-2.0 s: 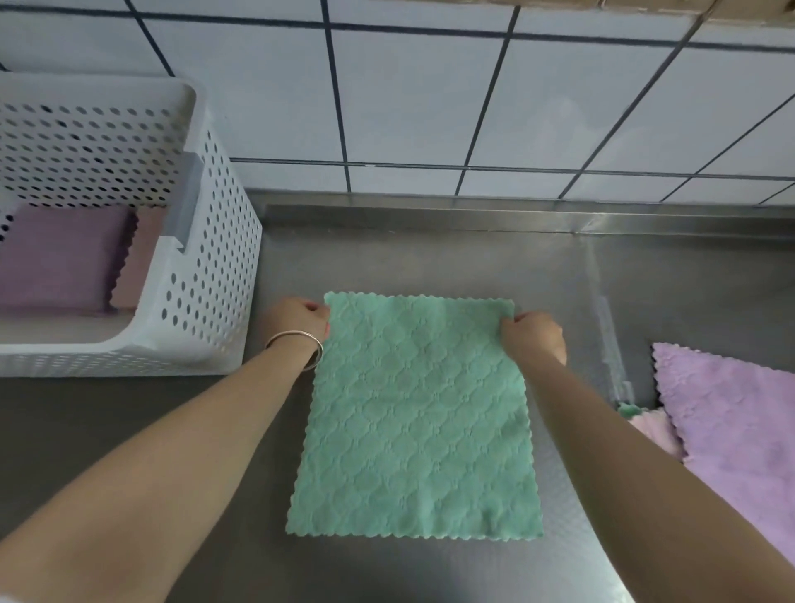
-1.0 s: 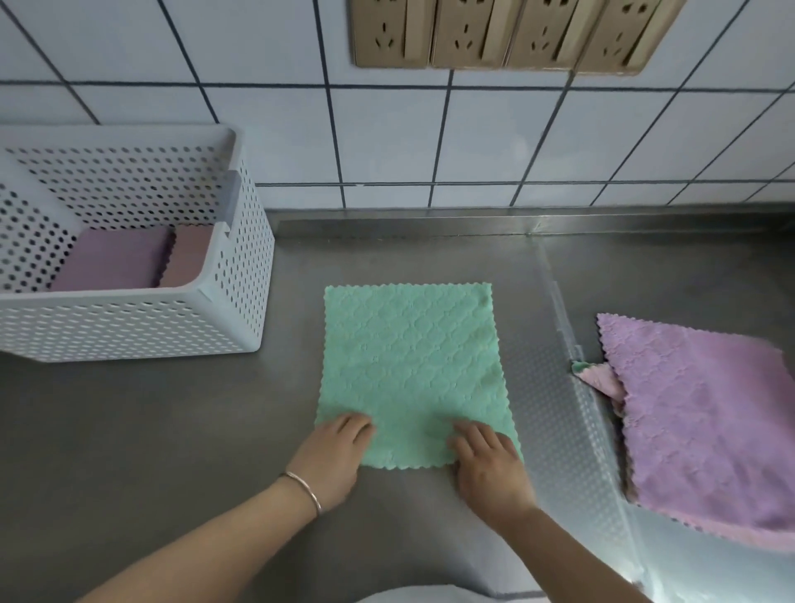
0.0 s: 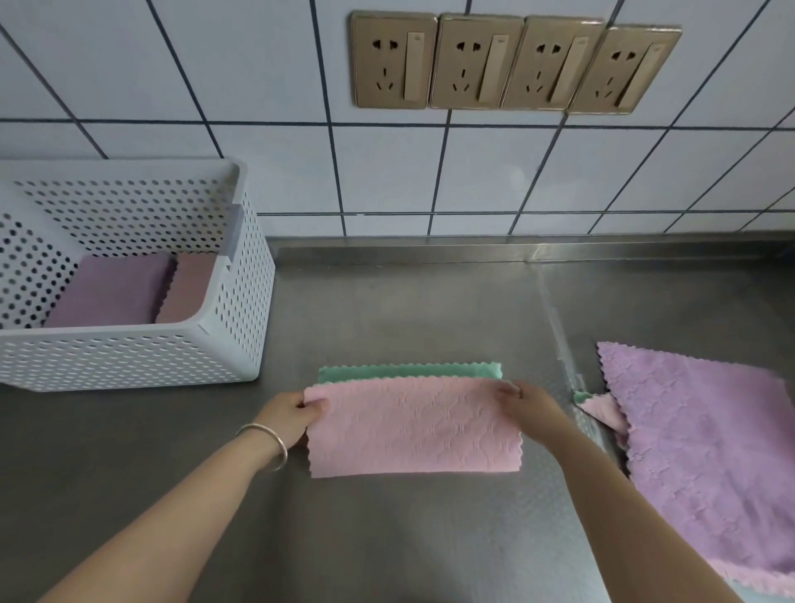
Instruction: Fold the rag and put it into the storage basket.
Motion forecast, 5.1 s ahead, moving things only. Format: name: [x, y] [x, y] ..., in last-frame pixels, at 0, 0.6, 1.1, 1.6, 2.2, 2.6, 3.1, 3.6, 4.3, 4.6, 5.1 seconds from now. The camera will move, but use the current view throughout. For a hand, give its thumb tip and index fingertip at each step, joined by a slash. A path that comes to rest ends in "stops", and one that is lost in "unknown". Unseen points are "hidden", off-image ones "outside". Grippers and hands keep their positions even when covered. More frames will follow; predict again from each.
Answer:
green and pink rag: [414, 423] [416, 414] [415, 411] [418, 408] [417, 410] [415, 408] [387, 389] [364, 412] [363, 411] [361, 413] [356, 413]
left hand: [326, 401]/[329, 412] [325, 379]/[319, 385] [330, 378]/[314, 384] [428, 433]/[425, 379] [429, 445]/[426, 379] [421, 465]/[425, 378] [389, 373]/[382, 394] [330, 397]/[335, 387] [326, 391]/[323, 388] [318, 380]/[318, 383] [312, 378]/[309, 391]
right hand: [502, 392]/[495, 399] [495, 375]/[496, 377] [504, 368]/[516, 370] [498, 427]/[510, 424] [489, 431]/[503, 430] [492, 428]/[497, 423] [392, 447]/[388, 429] [397, 462]/[383, 404] [387, 435]/[393, 393] [386, 421]/[392, 385] [381, 421]/[385, 391]

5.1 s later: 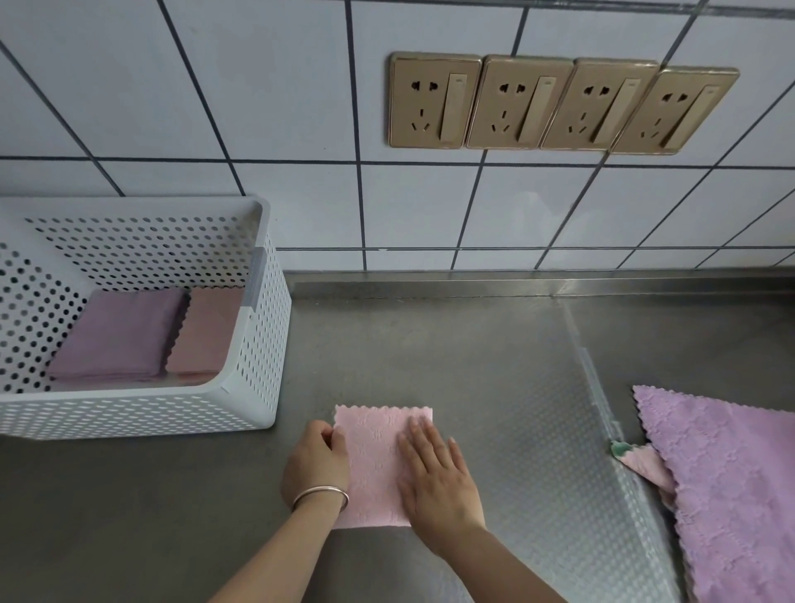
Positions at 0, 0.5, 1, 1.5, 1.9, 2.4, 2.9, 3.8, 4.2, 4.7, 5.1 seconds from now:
green and pink rag: [379, 465] [385, 461] [385, 467] [200, 327] [166, 289] [242, 327] [243, 333] hidden hidden hidden hidden
purple and gray rag: [733, 495] [733, 495] [733, 495] [733, 495] [733, 495] [733, 495] [733, 495] [733, 495] outside outside outside
left hand: [332, 426]/[329, 440] [358, 461]/[333, 465] [341, 473]/[318, 493] [35, 347]/[51, 338] [85, 282]/[90, 282] [181, 318]/[193, 307] [181, 315]/[197, 295] [608, 539]/[605, 517] outside/[718, 585] outside [751, 580]/[720, 580]
right hand: [406, 475]/[408, 439] [428, 460]/[439, 448] [430, 484]/[443, 494] [223, 349]/[248, 356] [189, 278]/[189, 271] [245, 317]/[259, 317] [233, 325]/[245, 321] [586, 529]/[584, 502] outside outside [761, 596]/[749, 602]

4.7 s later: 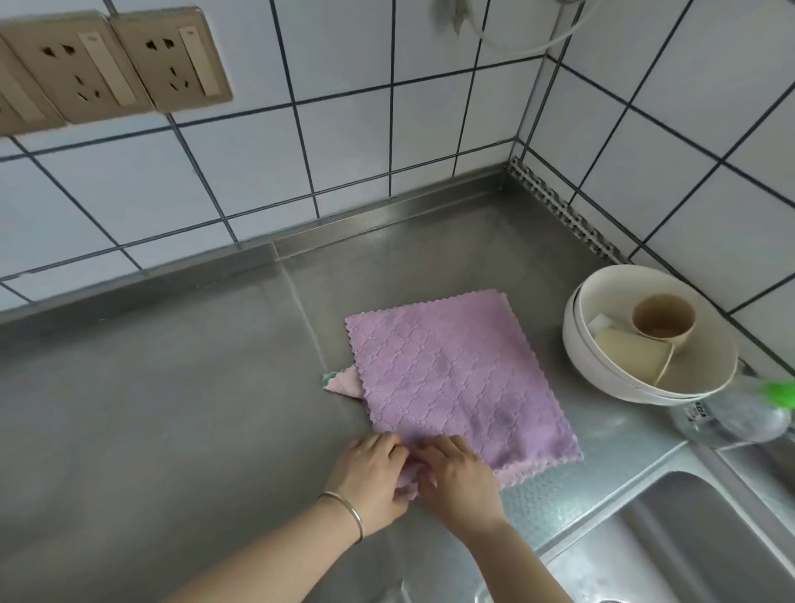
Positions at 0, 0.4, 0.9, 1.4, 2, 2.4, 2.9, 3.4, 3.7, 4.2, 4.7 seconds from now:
purple and gray rag: [456, 383] [455, 379] [379, 350] [39, 334] [88, 440] [108, 497] [142, 492] [128, 491] [121, 491] [112, 484] [116, 499]
left hand: [410, 509]/[397, 491] [412, 444]/[406, 454] [273, 340]/[292, 327] outside outside outside [10, 483]/[16, 488] [27, 528]/[21, 527] outside outside/[27, 600] outside/[8, 516]
right hand: [425, 477]/[419, 476] [422, 453]/[423, 462] [490, 367]/[476, 341] [170, 212]/[174, 214] [206, 464]/[204, 462] [209, 541]/[212, 536] [230, 410]/[249, 408] [209, 455]/[215, 438] [193, 597]/[190, 563] [233, 518]/[221, 520] [210, 437]/[209, 446]

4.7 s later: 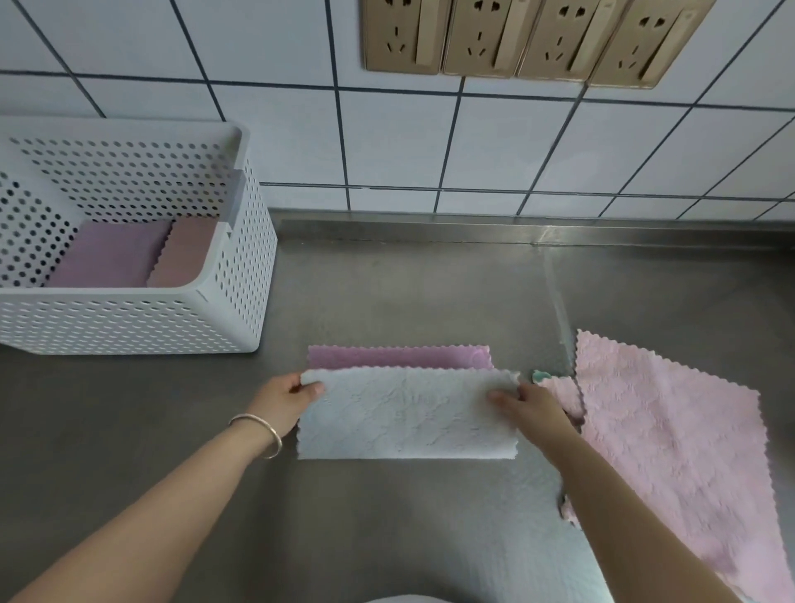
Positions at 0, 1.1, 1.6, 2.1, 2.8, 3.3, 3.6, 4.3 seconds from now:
purple and gray rag: [407, 408] [414, 392] [410, 392] [378, 386] [355, 389] [355, 392] [348, 390] [349, 389]
left hand: [324, 383]/[328, 382] [351, 371]/[336, 349] [431, 436]/[418, 353] [437, 354]/[429, 371] [323, 375]/[308, 364] [322, 370]/[319, 375] [306, 364]/[305, 371] [350, 407]/[330, 368]
right hand: [490, 392]/[495, 401] [484, 375]/[505, 375] [482, 419]/[499, 418] [432, 415]/[437, 405] [377, 439]/[366, 391] [383, 463]/[368, 396] [379, 468]/[359, 406] [361, 394]/[371, 347]

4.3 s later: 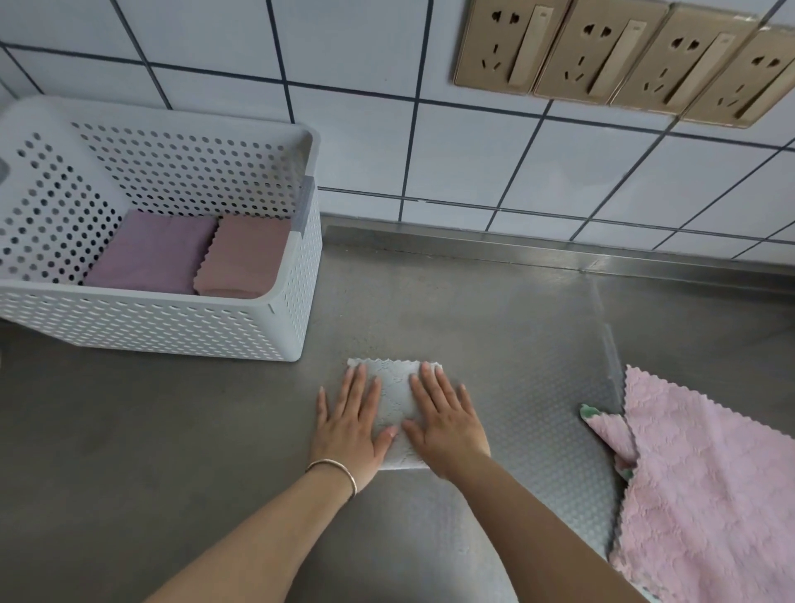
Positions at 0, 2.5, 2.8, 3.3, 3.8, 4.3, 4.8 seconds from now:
purple and gray rag: [394, 410] [150, 241] [153, 250] stops
green and pink rag: [711, 497] [711, 497] [711, 497] [711, 497] [715, 509] [725, 497] [741, 332]
left hand: [390, 428]/[370, 384] [105, 220]/[124, 218] [192, 195]/[201, 177] [553, 514]/[554, 494] [662, 569]/[660, 547] [685, 529]/[684, 537] [761, 213]/[734, 202]
right hand: [410, 418]/[419, 368] [195, 229]/[192, 237] [187, 170]/[181, 165] [613, 567]/[611, 542] [642, 585]/[650, 576] [734, 568]/[712, 557] outside

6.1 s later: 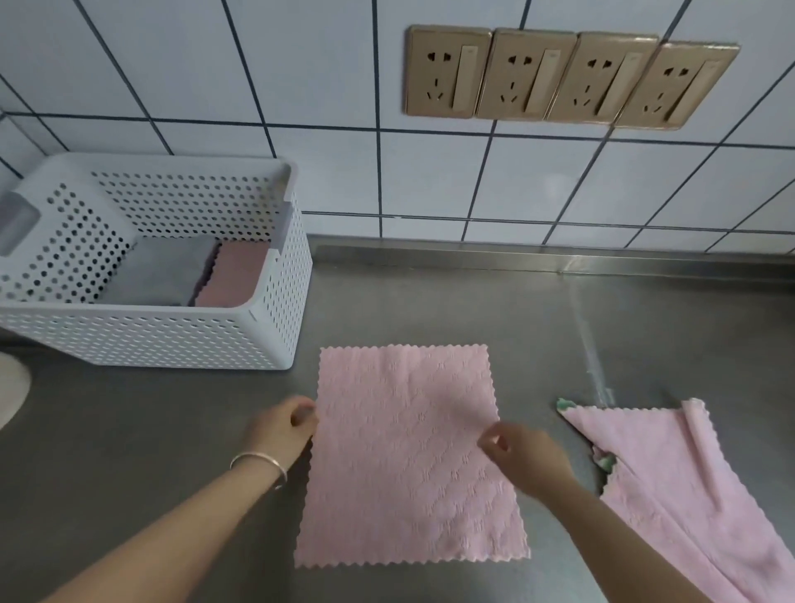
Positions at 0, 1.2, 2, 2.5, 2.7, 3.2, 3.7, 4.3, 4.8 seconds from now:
green and pink rag: [409, 453] [412, 442] [418, 435] [420, 424] [420, 422] [421, 422] [418, 422] [418, 418] [381, 400]
left hand: [316, 413]/[320, 408] [350, 556]/[367, 520] [332, 428]/[336, 426] [341, 382]/[326, 381] [341, 378]/[322, 377] [348, 377]/[321, 373] [443, 452]/[421, 386] [448, 410]/[428, 368] [352, 373]/[358, 389]
right hand: [476, 434]/[476, 435] [477, 571]/[472, 539] [505, 433]/[504, 441] [502, 402]/[505, 415] [501, 401]/[503, 412] [503, 404]/[524, 407] [493, 452]/[521, 450] [483, 439]/[498, 416] [372, 460]/[376, 402]

